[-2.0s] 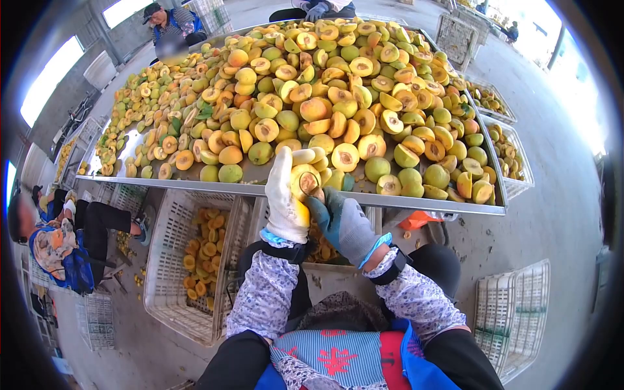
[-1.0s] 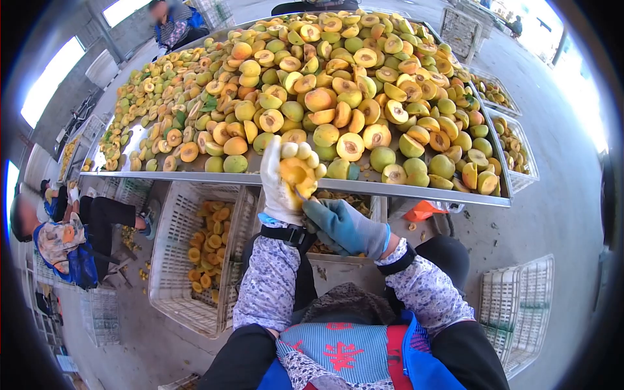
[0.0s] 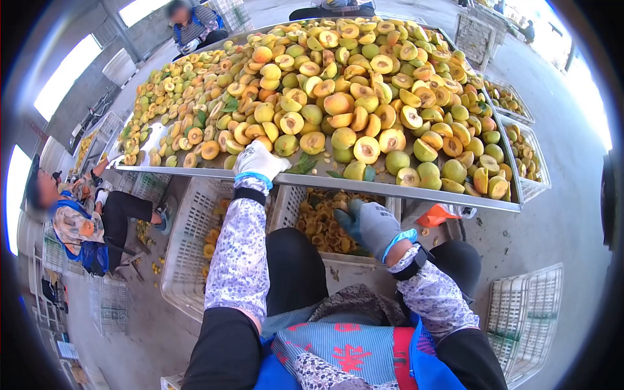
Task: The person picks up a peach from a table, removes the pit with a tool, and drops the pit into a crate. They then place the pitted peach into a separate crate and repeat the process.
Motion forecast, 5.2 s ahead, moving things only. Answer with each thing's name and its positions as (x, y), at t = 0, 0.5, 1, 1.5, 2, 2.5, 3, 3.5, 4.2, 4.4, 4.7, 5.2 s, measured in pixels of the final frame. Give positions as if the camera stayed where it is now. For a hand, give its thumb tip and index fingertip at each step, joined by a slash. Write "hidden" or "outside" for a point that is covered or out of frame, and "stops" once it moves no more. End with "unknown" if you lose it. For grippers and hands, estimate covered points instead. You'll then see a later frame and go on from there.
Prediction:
pitting tool with metal loop: (346, 191) (346, 182) (339, 180) (334, 190) (335, 180) (331, 189) (329, 201) (336, 193) (346, 182) (348, 178) (346, 174) (339, 178)
green-skinned peach half: (277, 157) (297, 153) (333, 169) (330, 175) (336, 170) (328, 176) (224, 187) hidden hidden hidden hidden hidden
yellow peach half: (312, 142) (312, 142) (312, 142) (312, 142) (312, 142) (312, 142) (312, 142) (312, 142) (325, 133) (326, 138) (345, 155) (333, 161)
left hand: (286, 164)/(263, 151) (300, 157)/(295, 144) (309, 147)/(329, 138) (308, 141)/(340, 150) (314, 144)/(333, 134) (311, 142)/(344, 148) (204, 159)/(229, 154) (249, 144)/(271, 141) (332, 146)/(322, 131) (323, 133)/(322, 133) (311, 135)/(340, 131) (310, 144)/(332, 141)
right hand: (339, 213)/(350, 213) (340, 189)/(346, 195) (333, 189)/(339, 196) (328, 199)/(329, 198) (338, 186)/(332, 219) (340, 188)/(339, 225) (329, 211)/(337, 214) (356, 220)/(365, 218) (337, 217)/(347, 214) (348, 188)/(351, 191) (344, 185)/(349, 188) (332, 188)/(335, 193)

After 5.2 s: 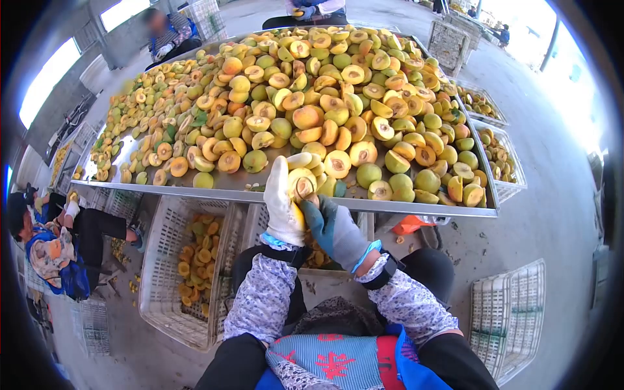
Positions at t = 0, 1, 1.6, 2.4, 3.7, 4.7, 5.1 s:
pitting tool with metal loop: (309, 196) (299, 216) (317, 224) (325, 185) (303, 207) (303, 224) (303, 230)
yellow peach half: (301, 183) (300, 204) (175, 197) hidden hidden hidden hidden
yellow peach half: (314, 151) (314, 151) (314, 151) (304, 167) (305, 199) (226, 188) hidden
left hand: (277, 164)/(301, 158) (292, 165)/(309, 190) (185, 187)/(182, 189) (279, 149)/(309, 149) (288, 162)/(314, 182) (204, 160)/(227, 157) (234, 172)/(230, 172)
right hand: (302, 207)/(306, 211) (309, 217)/(310, 254) (313, 231)/(323, 230) (319, 198)/(322, 200) (308, 212)/(307, 248) (317, 239)/(329, 238) (302, 238)/(311, 238)

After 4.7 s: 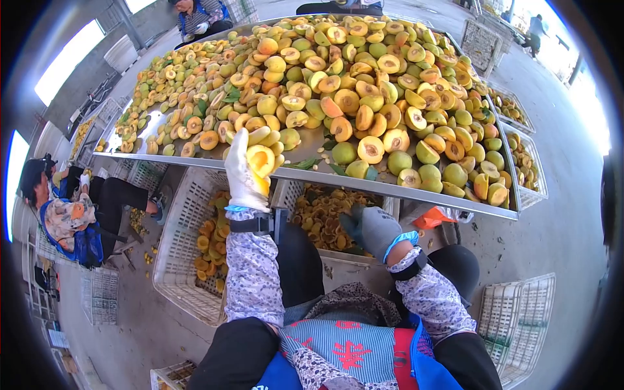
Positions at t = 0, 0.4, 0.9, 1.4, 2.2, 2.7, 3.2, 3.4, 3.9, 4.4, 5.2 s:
pitting tool with metal loop: (333, 203) (332, 209) (347, 198) (358, 167) (344, 181) (336, 189) (336, 190) (336, 185) (335, 208) (338, 197) (344, 174)
green-skinned peach half: (343, 153) (343, 153) (341, 151) (351, 153) (335, 168) (334, 174) (333, 175) (333, 175) (285, 161) hidden hidden
green-skinned peach half: (289, 139) (289, 139) (289, 139) (289, 139) (289, 139) (289, 139) (289, 139) (289, 139) (291, 136) (293, 133) (334, 158)
peach pit: hidden hidden hidden (354, 157) (338, 171) (334, 179) (332, 181) (333, 178) (324, 202) hidden hidden
left hand: (240, 131)/(263, 131) (269, 146)/(264, 146) (343, 151)/(341, 134) (333, 133)/(357, 134) (319, 139)/(340, 132) (326, 141)/(343, 136) (317, 138)/(346, 139) (311, 136)/(347, 136) (262, 133)/(287, 122) (303, 136)/(282, 122) (319, 134)/(340, 134)
right hand: (345, 220)/(355, 221) (330, 216)/(339, 219) (347, 207)/(354, 207) (352, 176)/(352, 182) (337, 189)/(344, 189) (331, 194)/(326, 207) (334, 191)/(332, 224) (338, 188)/(337, 227) (332, 215)/(338, 223) (336, 216)/(346, 218) (339, 182)/(339, 183)

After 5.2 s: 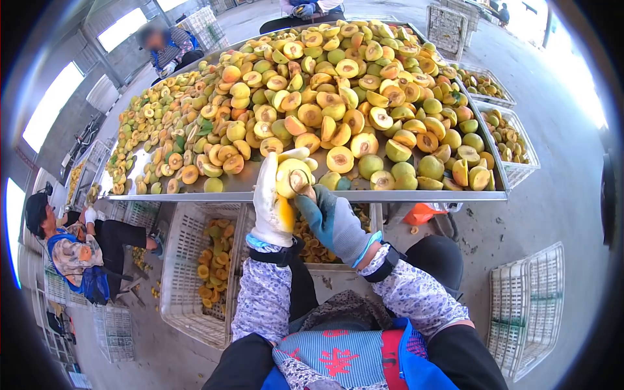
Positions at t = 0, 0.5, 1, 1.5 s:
pitting tool with metal loop: (306, 190) (304, 202) stops
green-skinned peach half: (293, 177) (292, 188) (293, 194) (303, 190)
left hand: (273, 157)/(297, 152) (264, 163)/(294, 160) (270, 166)/(299, 172) (288, 161)/(303, 160)
right hand: (300, 199)/(304, 199) (299, 213)/(303, 211) (297, 216)/(295, 217) (305, 206)/(297, 237)

